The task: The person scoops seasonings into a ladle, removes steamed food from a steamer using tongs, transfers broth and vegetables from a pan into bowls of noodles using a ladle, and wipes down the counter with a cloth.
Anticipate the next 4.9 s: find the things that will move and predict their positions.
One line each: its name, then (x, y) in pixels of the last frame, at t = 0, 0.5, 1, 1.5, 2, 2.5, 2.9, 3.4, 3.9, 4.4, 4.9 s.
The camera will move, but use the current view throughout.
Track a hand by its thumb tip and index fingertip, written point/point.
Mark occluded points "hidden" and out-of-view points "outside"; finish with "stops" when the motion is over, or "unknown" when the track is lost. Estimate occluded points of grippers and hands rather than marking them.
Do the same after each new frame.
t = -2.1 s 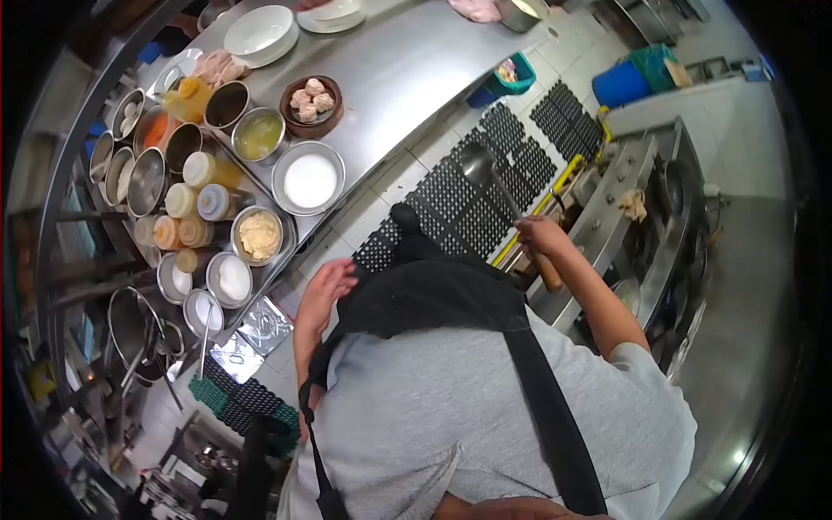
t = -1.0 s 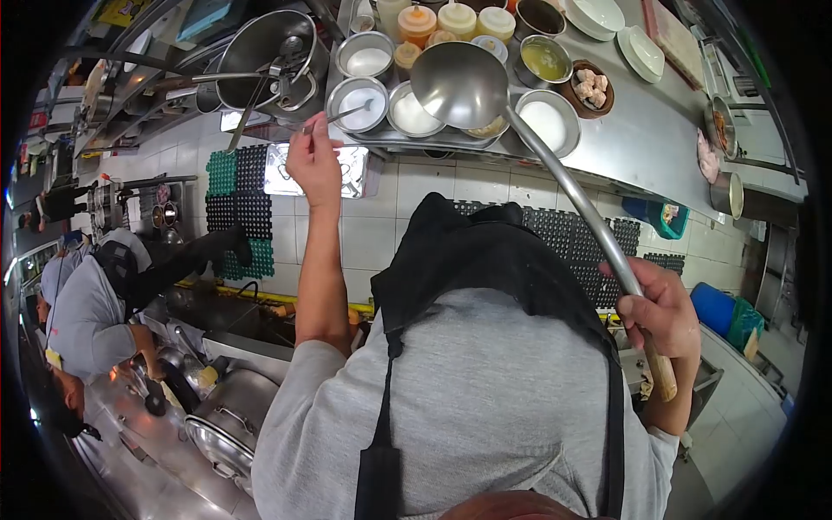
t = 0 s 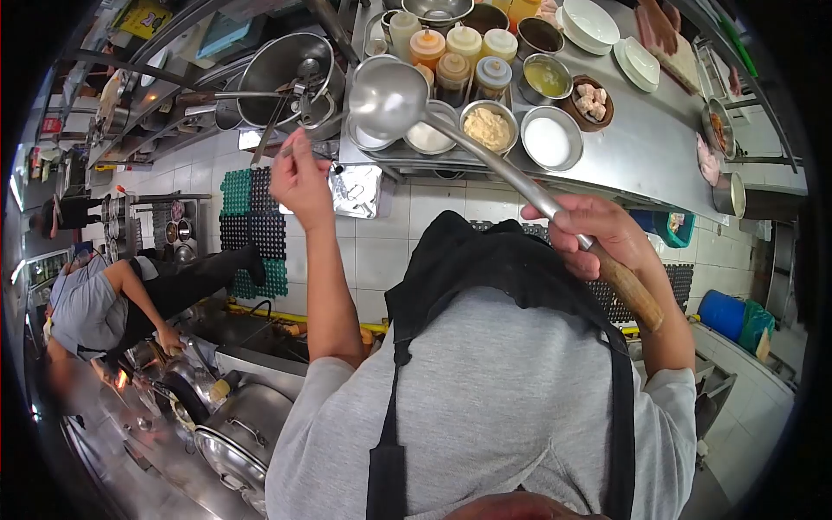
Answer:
steel ladle with wooden handle: (507, 172) (563, 179) (532, 186) (620, 220) (583, 213) (621, 224) (616, 222) (654, 244) (634, 231) (648, 237) (603, 210)
long thin metal spoon: (325, 123) (352, 137) (359, 140) (424, 133) (432, 134) (411, 133) (486, 128) (469, 130) (490, 133) (458, 129) (380, 122)
left hand: (298, 140)/(300, 135) (326, 142)/(330, 142) (326, 148)/(328, 140) (388, 135)/(389, 131) (385, 136)/(386, 129) (364, 138)/(366, 134) (437, 126)/(438, 118) (434, 125)/(435, 125) (465, 128)/(464, 123) (426, 122)/(429, 129) (369, 109)/(358, 114)
right hand: (561, 217)/(533, 216) (621, 255)/(594, 241) (591, 236)/(555, 234) (656, 290)/(630, 278) (616, 253)/(590, 249) (648, 270)/(624, 261) (647, 274)/(621, 264) (673, 295)/(653, 283) (659, 277)/(637, 269) (669, 283)/(649, 274) (642, 264)/(616, 256)

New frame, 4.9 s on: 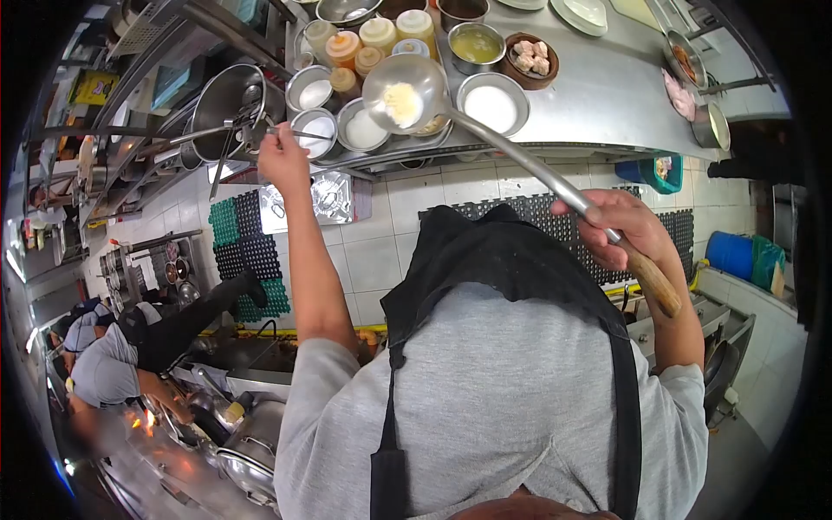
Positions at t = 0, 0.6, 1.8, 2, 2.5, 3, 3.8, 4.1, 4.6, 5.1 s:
steel ladle with wooden handle: (530, 164) (653, 178) (670, 218) (680, 209) (655, 181) (627, 182) (626, 446) (600, 444) (613, 442) (607, 454)
long thin metal spoon: (306, 134) (283, 133) stops
squeeze bottle of brown sauce: (369, 62) (376, 65) (419, 165) (422, 150) (423, 86) (409, 53) (414, 18) hidden hidden hidden
left hand: (294, 124)/(288, 131) (398, 74)/(369, 48) (463, 179)/(430, 143) (477, 161)/(439, 123) (453, 106)/(431, 62) (440, 77)/(424, 40) (454, 36)/(456, 7) (549, 130)/(562, 113) (556, 202)/(562, 189) (571, 234)/(575, 224)
right hand: (591, 214)/(560, 212) (647, 248)/(621, 233) (640, 243)/(620, 239) (652, 233)/(630, 230) (625, 236)/(603, 225) (602, 254)/(576, 235) (606, 425)/(604, 420) (582, 429)/(576, 432) (598, 436)/(599, 428) (592, 441)/(586, 440)

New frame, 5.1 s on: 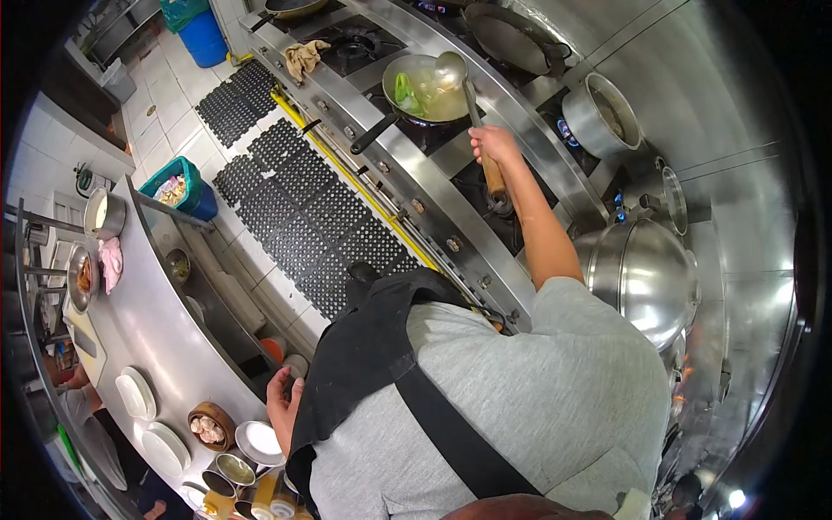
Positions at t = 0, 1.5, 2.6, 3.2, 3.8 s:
steel ladle with wooden handle: (474, 120) (458, 123) hidden hidden (488, 181)
left hand: (298, 381)/(288, 369) (297, 335)/(290, 325) (236, 403)/(235, 393) (404, 479)/(403, 481) (692, 299)/(698, 296)
right hand: (470, 129)/(473, 137) (468, 164)/(476, 150) (188, 218)/(174, 196) (213, 408)/(217, 421) (398, 451)/(405, 456)

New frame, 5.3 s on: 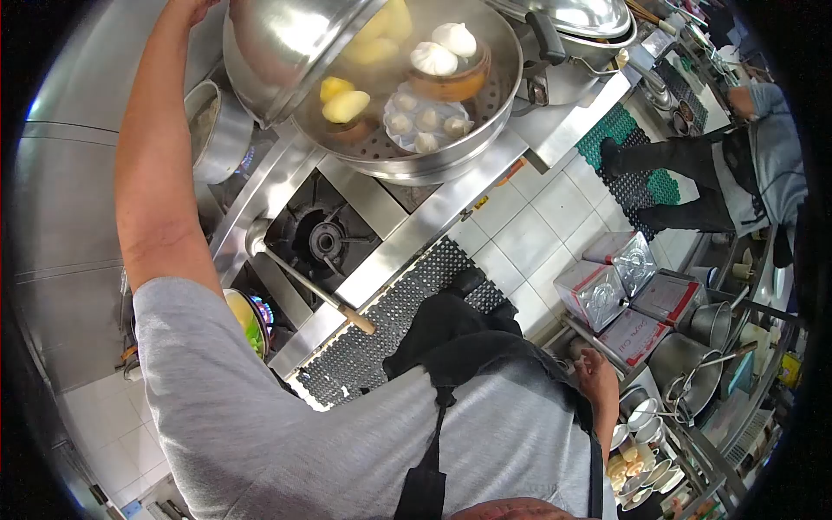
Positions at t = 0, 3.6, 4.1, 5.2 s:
domed steel steamer lid: (293, 45) (251, 74) (375, 50) (409, 58)
left hand: outside outside outside (688, 309)/(690, 269)
right hand: (580, 365)/(586, 352) (549, 304)/(557, 298) (574, 349)/(583, 337) (689, 412)/(696, 405)

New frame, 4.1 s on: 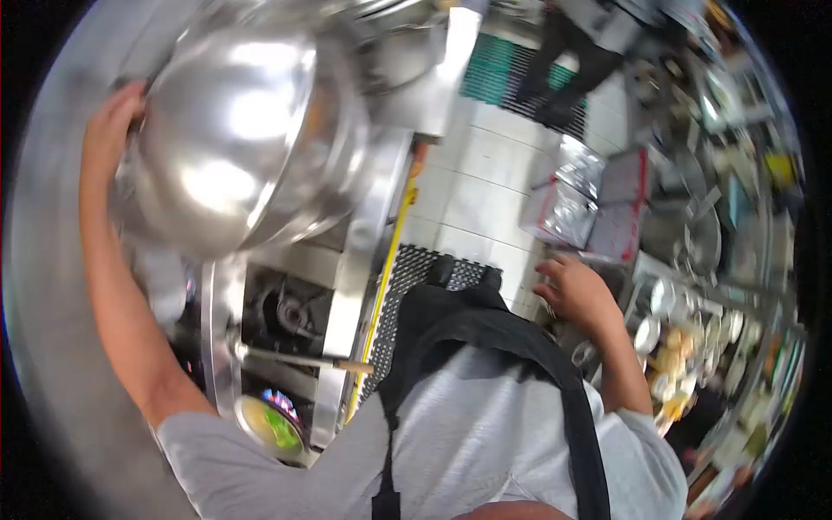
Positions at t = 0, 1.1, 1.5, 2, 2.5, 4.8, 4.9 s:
domed steel steamer lid: (221, 140) (252, 128) (252, 128) (252, 128) (251, 127) hidden (132, 191)
steel tongs: hidden (707, 264) (722, 263) (783, 258) (674, 157) hidden (213, 54)
left hand: (134, 99)/(139, 87) (605, 198)/(588, 153) (663, 291)/(653, 243) (669, 259)/(684, 193) (188, 82)/(179, 66) unknown
right hand: (540, 289)/(544, 272) (704, 267)/(708, 256) (799, 295)/(795, 275) unknown

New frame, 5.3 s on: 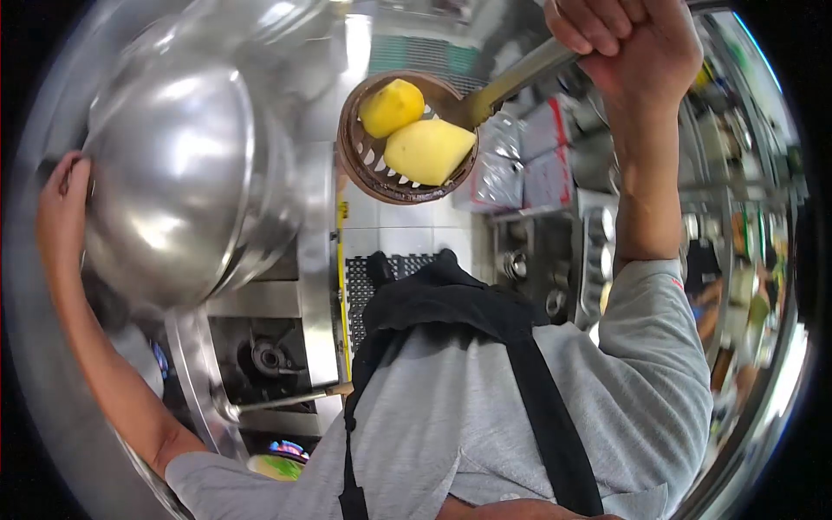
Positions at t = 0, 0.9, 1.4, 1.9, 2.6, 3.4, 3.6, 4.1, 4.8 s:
domed steel steamer lid: (169, 185) (477, 373) hidden hidden hidden hidden hidden hidden hidden
steel tongs: (553, 55) (644, 475) (582, 509) (574, 511) (575, 480) outside outside (552, 514) (548, 505)
small bamboo steamer basket with potatoes: (407, 138) (589, 413) (558, 458) stops
small deep-yellow potato piece: (391, 107) (601, 409) (566, 462) (565, 468) (565, 468) (565, 468) (565, 468) (564, 468) (562, 461)
left hand: (80, 163)/(71, 158) (562, 301)/(554, 277) (594, 348)/(587, 331) (579, 468)/(590, 464) (581, 481)/(586, 488) (578, 478)/(581, 474) (574, 475)/(578, 472) (575, 473)/(577, 471) (578, 461)/(581, 456)

